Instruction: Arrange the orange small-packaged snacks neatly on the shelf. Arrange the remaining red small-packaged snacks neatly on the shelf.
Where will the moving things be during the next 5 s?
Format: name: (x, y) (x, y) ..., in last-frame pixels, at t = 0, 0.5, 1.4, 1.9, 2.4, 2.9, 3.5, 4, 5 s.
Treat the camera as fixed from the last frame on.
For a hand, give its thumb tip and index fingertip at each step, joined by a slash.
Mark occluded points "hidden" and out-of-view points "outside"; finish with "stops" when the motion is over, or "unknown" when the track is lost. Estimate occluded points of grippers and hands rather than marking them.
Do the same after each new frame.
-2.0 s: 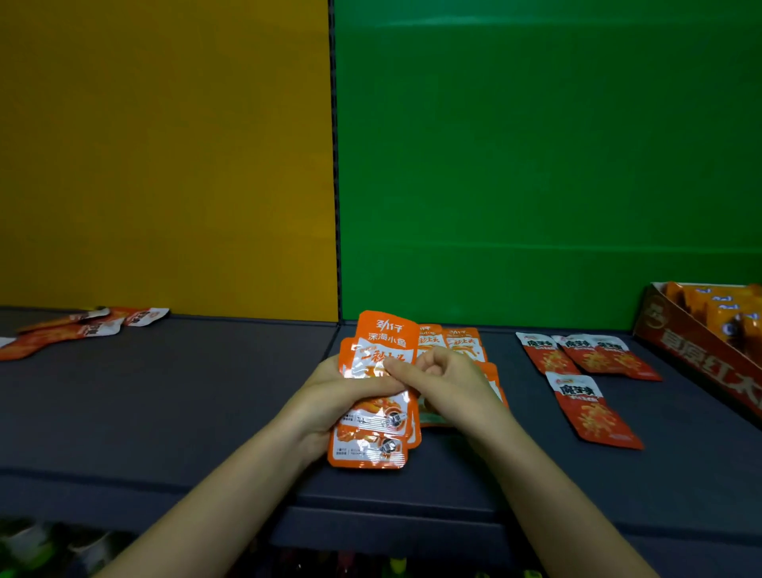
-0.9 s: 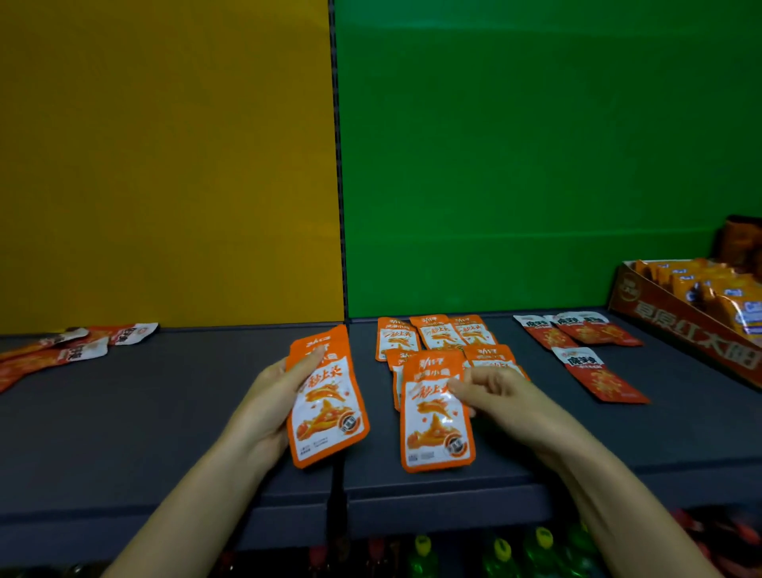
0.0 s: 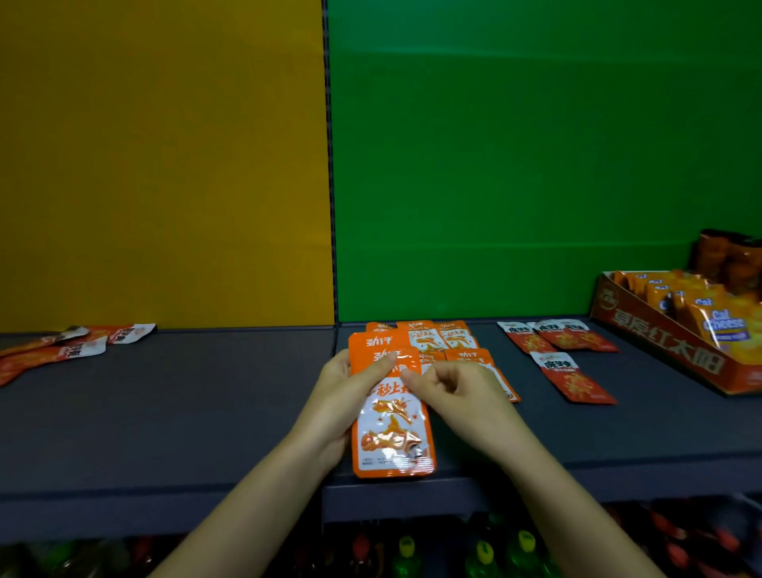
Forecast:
orange snack packet: (393, 414) (534, 404) (503, 423) (495, 423) stops
orange snack packet: (369, 348) (439, 408) (450, 432) (442, 432) stops
red and white snack packet: outside outside outside outside outside outside outside outside (13, 352)
red and white snack packet: (60, 354) (60, 354) (60, 354) (60, 354) (60, 354) (60, 354) (51, 353) (86, 349) (116, 366)
red and white snack packet: (45, 341) (45, 341) (45, 341) (45, 341) (45, 341) (45, 341) (45, 341) (45, 341) (57, 328)
left hand: (400, 352)/(397, 355) (437, 382)/(437, 374) (452, 394)/(413, 397) (355, 392)/(341, 395) (2, 504)/outside outside outside outside (40, 334)/(34, 338)
right hand: (398, 368)/(430, 402) (540, 363)/(535, 398) (518, 380)/(539, 413) (454, 388)/(456, 391) (111, 457)/(111, 438) outside (32, 345)/(66, 363) (13, 347)/(100, 334) (61, 354)/(106, 336)

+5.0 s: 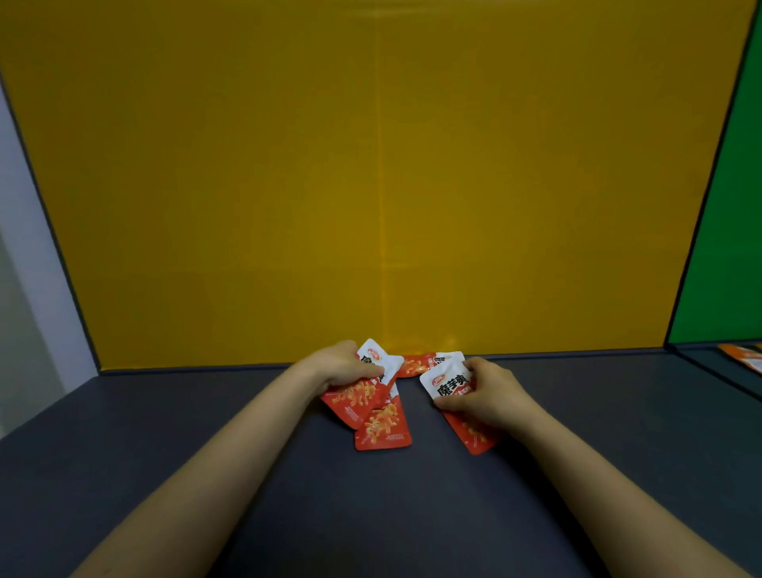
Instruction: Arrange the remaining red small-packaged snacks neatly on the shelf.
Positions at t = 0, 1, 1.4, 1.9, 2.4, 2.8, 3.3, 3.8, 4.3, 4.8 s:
red and white snack packet: (361, 391) (375, 432) (364, 423) (377, 386) (387, 406) (404, 405) (617, 461) outside outside outside
red and white snack packet: (461, 405) (461, 401) (474, 389) (467, 372) (453, 375) (516, 394) outside outside outside outside
red and white snack packet: (371, 358) (378, 380) (375, 366) (380, 338) (398, 352) (413, 351) (572, 382) outside outside outside
red and white snack packet: (382, 421) (395, 439) (382, 437) hidden hidden hidden hidden hidden hidden hidden
left hand: (386, 369)/(372, 373) (397, 402)/(357, 388) (391, 404)/(383, 394) (399, 365)/(397, 358) (413, 390)/(412, 375) (432, 382)/(424, 365) (645, 417)/(633, 420) outside outside outside
right hand: (434, 395)/(453, 369) (438, 390)/(460, 370) (459, 374)/(482, 362) (453, 357)/(476, 352) (432, 368)/(447, 350) (494, 369)/(505, 360) outside outside outside outside

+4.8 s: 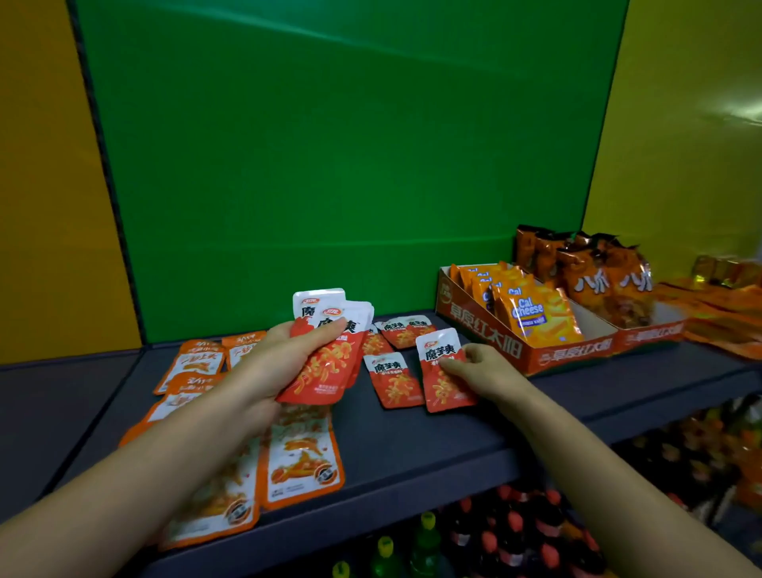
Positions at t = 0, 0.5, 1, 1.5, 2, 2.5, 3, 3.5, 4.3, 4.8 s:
red and white snack packet: (330, 354) (397, 358) (444, 370) (459, 353) (468, 364) (481, 369) (497, 358) stops
red and white snack packet: (444, 371) (440, 368) (451, 366) (465, 363) (482, 360) stops
red and white snack packet: (314, 305) (379, 315) (409, 329) (425, 361) (421, 354) (432, 363) (450, 373) (460, 411) hidden hidden
red and white snack packet: hidden hidden hidden hidden (415, 404) (420, 408) (410, 410) (341, 387) (463, 404) (515, 400)
red and white snack packet: hidden hidden hidden hidden hidden hidden hidden hidden (408, 380) (458, 406)
left hand: (352, 321)/(351, 329) (402, 325)/(394, 329) (432, 334)/(409, 335) (406, 341)/(415, 345) (403, 343)/(405, 345) (415, 354)/(420, 355) (409, 368)/(405, 363) (336, 368)/(318, 350) (452, 385)/(413, 360) (468, 371)/(448, 364)
right hand: (436, 357)/(438, 363) (429, 357)/(448, 366) (434, 337)/(439, 357) (449, 336)/(449, 344) (477, 346)/(474, 342) (473, 336)/(470, 331) (443, 364)/(464, 399) (450, 390)/(486, 430) (458, 376)/(488, 405) (511, 373)/(517, 394)

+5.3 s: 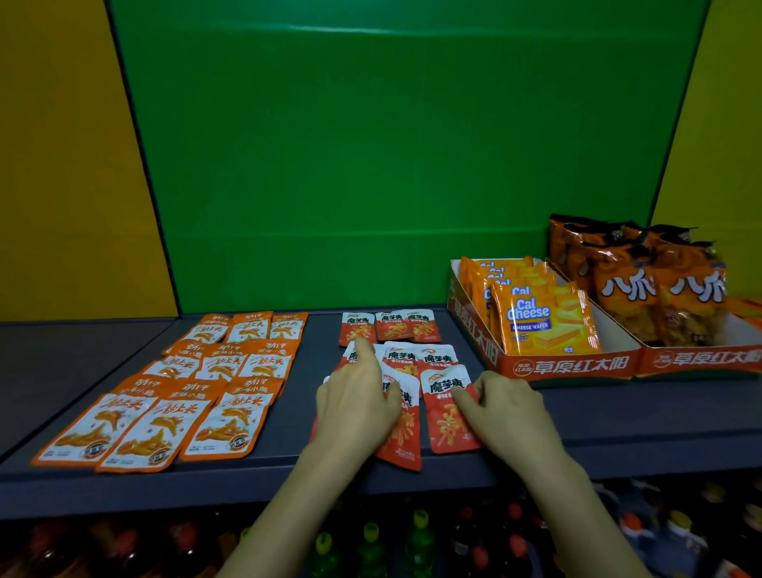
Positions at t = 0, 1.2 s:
red and white snack packet: (401, 420) (403, 400)
left hand: (392, 363)/(369, 338) (398, 418)/(383, 433)
right hand: (452, 375)/(475, 395) (434, 405)/(444, 363)

